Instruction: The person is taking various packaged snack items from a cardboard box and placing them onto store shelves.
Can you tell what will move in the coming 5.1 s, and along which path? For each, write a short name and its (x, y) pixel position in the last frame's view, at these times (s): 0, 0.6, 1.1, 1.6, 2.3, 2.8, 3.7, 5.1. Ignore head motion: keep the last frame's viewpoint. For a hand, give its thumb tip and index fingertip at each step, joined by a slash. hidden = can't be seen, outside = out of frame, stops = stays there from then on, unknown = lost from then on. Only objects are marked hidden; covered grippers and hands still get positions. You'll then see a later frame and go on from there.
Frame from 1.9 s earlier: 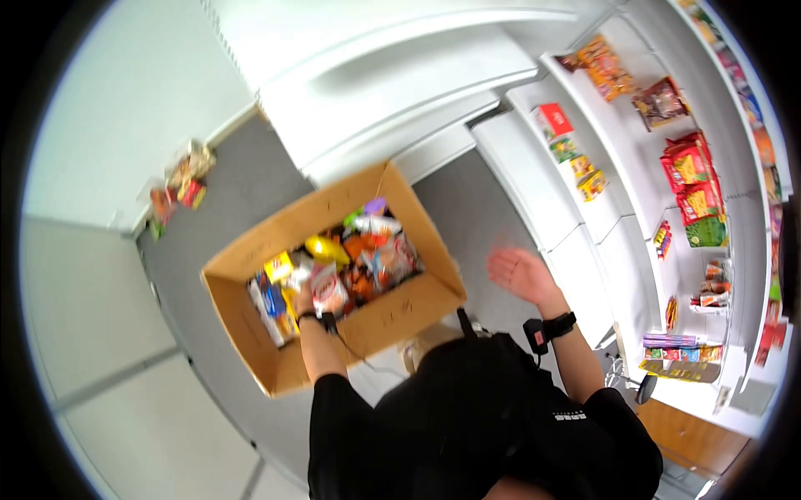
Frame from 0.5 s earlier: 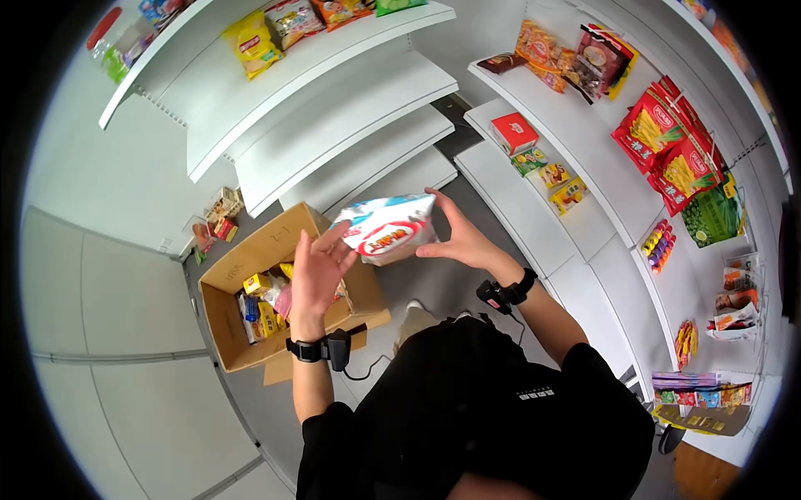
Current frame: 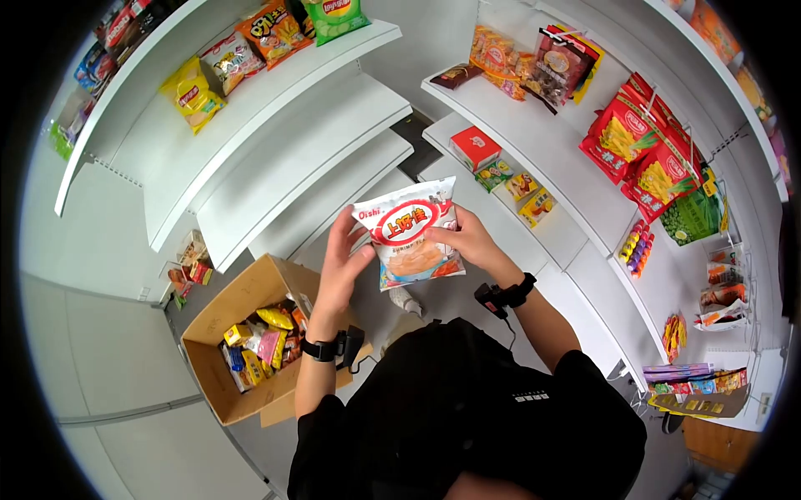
white Oishi snack bag: (411, 234) (300, 136) (249, 72) (229, 55) (226, 62) (226, 60) (226, 59) (230, 69)
left hand: (371, 247)/(352, 209) (300, 158)/(296, 148) (256, 111)/(237, 105) (238, 132)/(218, 128) (233, 138)/(221, 130) (226, 142)/(216, 133) (220, 158)/(217, 149) (265, 354)/(267, 346)
right hand: (430, 232)/(426, 213) (327, 135)/(325, 126) (268, 61)/(264, 61) (239, 42)/(239, 41) (245, 37)/(249, 30) (237, 94)/(242, 91) (241, 85)/(246, 87) (293, 213)/(289, 222)

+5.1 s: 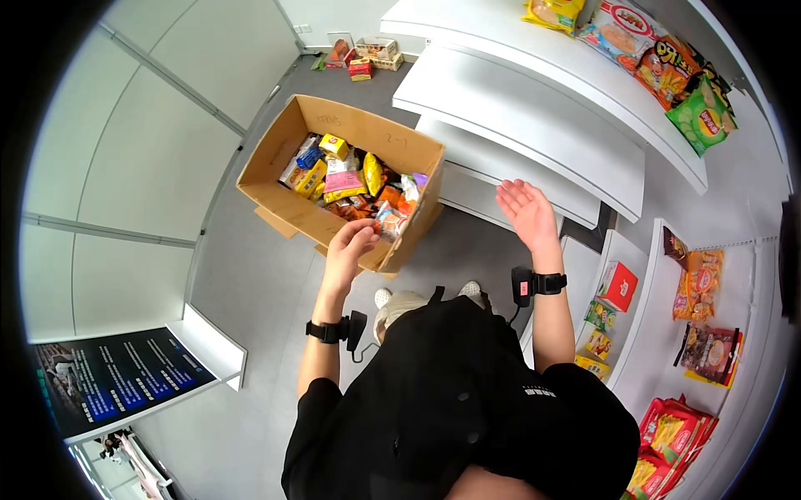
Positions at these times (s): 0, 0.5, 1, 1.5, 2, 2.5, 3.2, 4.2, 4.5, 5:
small yellow snack box: (334, 146) (334, 146) (334, 146) (334, 146) (334, 143) (335, 148) (416, 325) (557, 386) (568, 367) (594, 352)
left hand: (367, 229)/(373, 222) (276, 266)/(285, 262) (275, 222)/(284, 218) (306, 165)/(307, 170) (343, 151)/(321, 132) (332, 144)/(317, 143) (382, 320)/(419, 297) (536, 388)/(570, 374) (551, 340)/(574, 325) (537, 316)/(536, 295)
right hand: (529, 185)/(517, 183) (422, 228)/(412, 227) (419, 215)/(412, 218) (425, 205)/(415, 217) (386, 243)/(383, 241) (368, 262)/(367, 254) (428, 386)/(416, 364) (554, 405)/(544, 387) (569, 373)/(563, 368) (592, 351)/(600, 348)

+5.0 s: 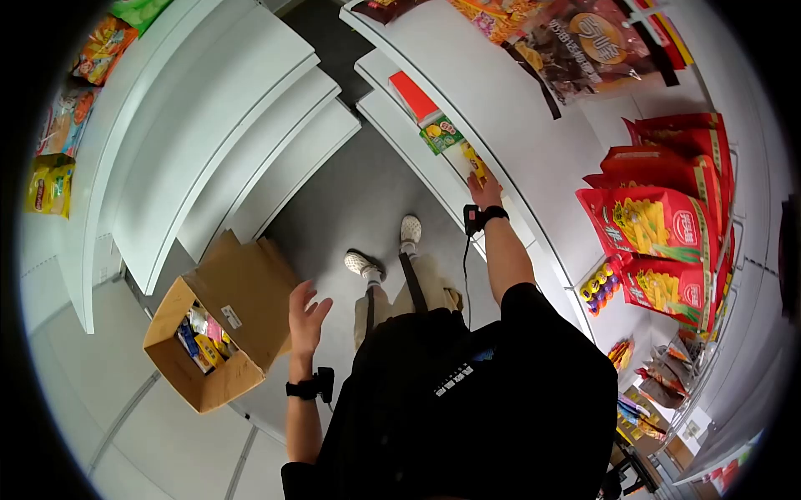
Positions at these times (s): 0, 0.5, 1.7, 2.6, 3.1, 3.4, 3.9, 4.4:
small yellow snack box: (479, 170) (486, 176) (493, 186) stops
blue cookie box: (189, 340) (189, 340) (189, 340) (189, 340) (189, 340) (194, 324) (185, 356) (193, 383)
left hand: (328, 303)/(311, 283) (317, 316)/(303, 298) (270, 395)/(272, 386) (202, 410)/(204, 402) (187, 357)/(189, 352) (201, 331)/(202, 329) (188, 361)/(192, 358) (197, 400)/(199, 395)
right hand: (470, 180)/(476, 164) (487, 169)/(486, 165) (452, 325)/(444, 317) (319, 374)/(311, 364) (282, 424)/(277, 414) (298, 456)/(292, 449) (263, 437)/(256, 432) (303, 450)/(295, 444)

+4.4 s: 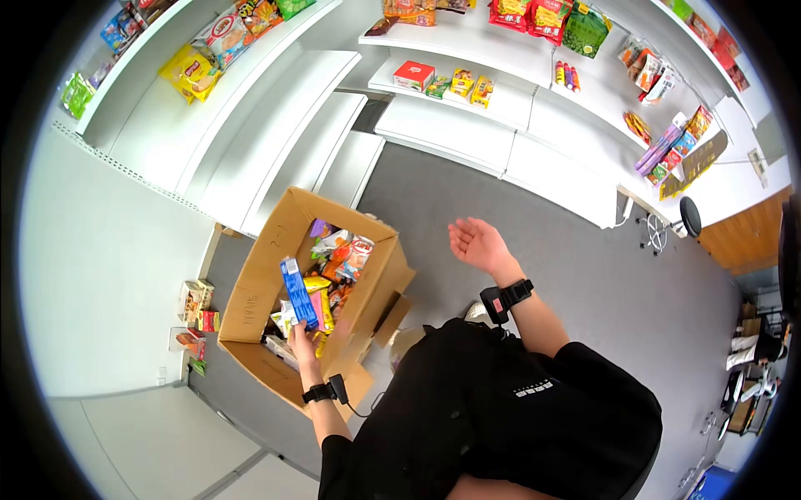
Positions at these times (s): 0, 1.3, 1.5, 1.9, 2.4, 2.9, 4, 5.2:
blue cookie box: (298, 294) (546, 139) (546, 118) (525, 109) (494, 100) stops
left hand: (302, 321)/(305, 322) (514, 135)/(512, 124) (498, 105)/(494, 98) (454, 90)/(452, 89) (450, 109)/(448, 110) (442, 109)/(439, 110) (385, 331)/(380, 332) (291, 337)/(291, 341)
right hand: (471, 219)/(460, 223) (572, 143)/(560, 152) (566, 132)/(559, 137) (530, 118)/(526, 123) (511, 118)/(510, 124) (488, 109)/(483, 117) (374, 207)/(372, 221) (337, 242)/(332, 252)

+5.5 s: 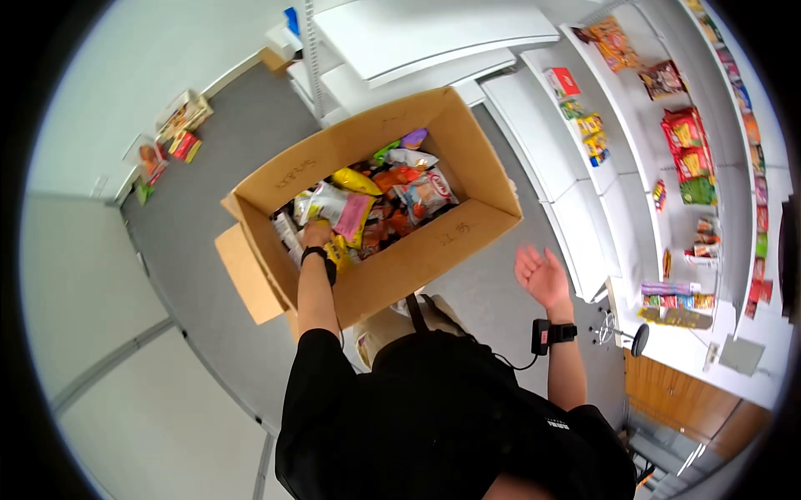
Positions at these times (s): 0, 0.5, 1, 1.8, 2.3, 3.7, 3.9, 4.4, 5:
yellow and white egg pie box: (333, 250) (333, 253) (329, 258) (355, 216) (508, 295) (636, 228) (622, 215) (621, 161) (603, 142)
left hand: (327, 225)/(313, 218) (333, 237)/(322, 227) (335, 244)/(323, 245) (318, 202)/(321, 220) (471, 283)/(471, 303) (629, 197)/(617, 202) (618, 174)/(607, 175) (626, 141)/(621, 141) (616, 149)/(612, 151)
right hand: (547, 250)/(529, 247) (549, 280)/(532, 276) (541, 311)/(526, 307) (541, 295)/(525, 290) (569, 325)/(553, 312) (624, 238)/(616, 233) (612, 222)/(603, 221) (617, 166)/(613, 169) (600, 153)/(601, 145)

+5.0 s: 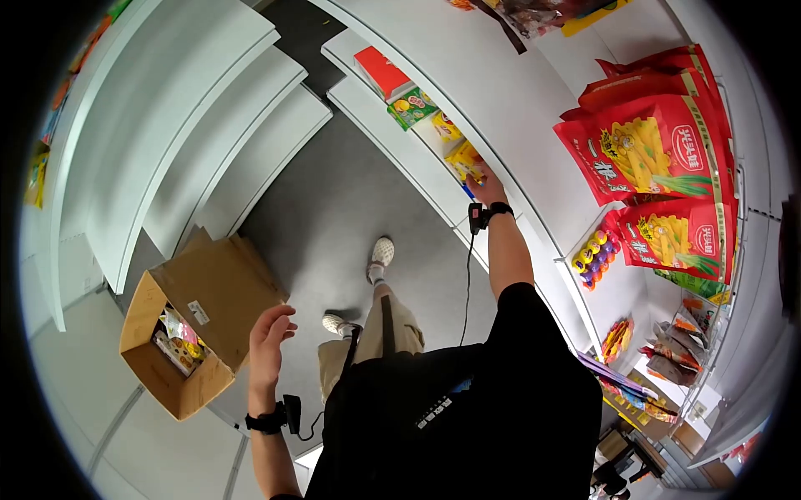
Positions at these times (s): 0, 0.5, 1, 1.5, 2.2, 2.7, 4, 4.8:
white and purple snack box: (170, 346) (170, 346) (170, 346) (170, 346) (170, 346) (170, 346) (168, 339) (170, 391)
left hand: (283, 318)/(291, 310) (266, 354)/(274, 344) (245, 435)/(248, 426) (242, 463)/(242, 455) (171, 424)/(173, 415) (169, 352)/(174, 351) (177, 346)/(173, 347) (174, 389)/(166, 375)
right hand: (468, 180)/(472, 163) (476, 184)/(468, 188) (353, 305)/(338, 298) (221, 405)/(219, 403) (166, 370)/(167, 374) (181, 391)/(180, 383) (204, 411)/(206, 399) (167, 397)/(174, 389)

